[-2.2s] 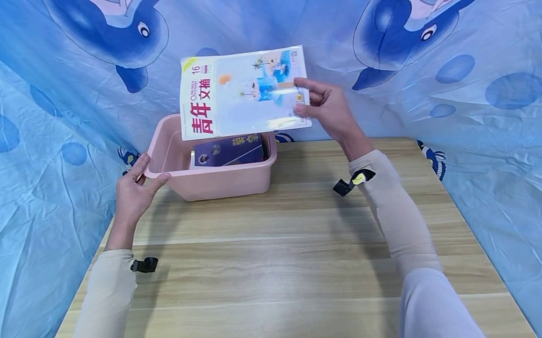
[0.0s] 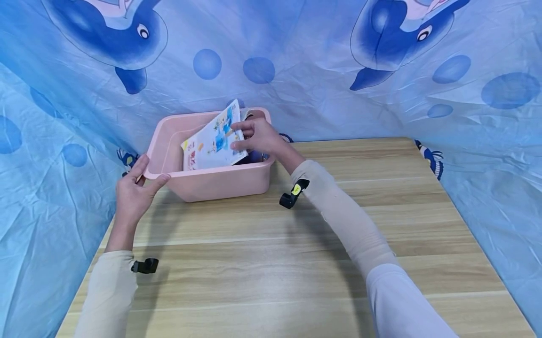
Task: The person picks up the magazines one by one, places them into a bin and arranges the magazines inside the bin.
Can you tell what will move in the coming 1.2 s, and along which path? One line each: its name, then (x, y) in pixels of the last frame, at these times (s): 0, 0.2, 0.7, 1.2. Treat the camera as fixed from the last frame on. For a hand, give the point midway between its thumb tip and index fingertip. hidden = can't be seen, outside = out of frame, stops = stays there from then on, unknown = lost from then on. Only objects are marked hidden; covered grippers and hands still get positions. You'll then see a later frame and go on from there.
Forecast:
white magazine with red Chinese title: hidden (219, 149) (227, 158) (227, 158)

